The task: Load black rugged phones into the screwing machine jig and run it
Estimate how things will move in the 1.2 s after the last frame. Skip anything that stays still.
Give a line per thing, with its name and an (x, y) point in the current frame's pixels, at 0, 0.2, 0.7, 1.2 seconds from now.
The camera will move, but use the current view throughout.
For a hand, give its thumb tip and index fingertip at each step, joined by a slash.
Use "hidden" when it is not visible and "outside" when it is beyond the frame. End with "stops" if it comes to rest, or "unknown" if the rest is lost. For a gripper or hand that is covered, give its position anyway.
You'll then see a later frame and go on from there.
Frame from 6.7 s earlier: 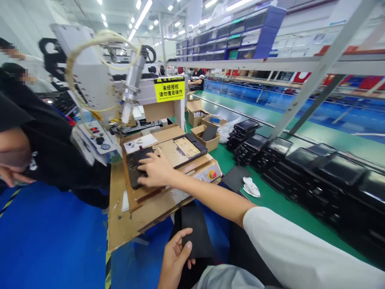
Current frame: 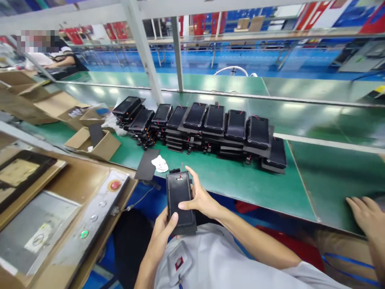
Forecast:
black foam sheet: (185, 230) (183, 230) (180, 234) (179, 235)
black rugged phone: (180, 198) (176, 200) (172, 205) (169, 205)
left hand: (179, 212)/(183, 202) (179, 215)/(180, 202) (174, 218)/(175, 205) (171, 220)/(173, 207)
right hand: (182, 207)/(188, 167) (175, 205)/(176, 169) (170, 180)/(169, 181) (172, 197)/(165, 200)

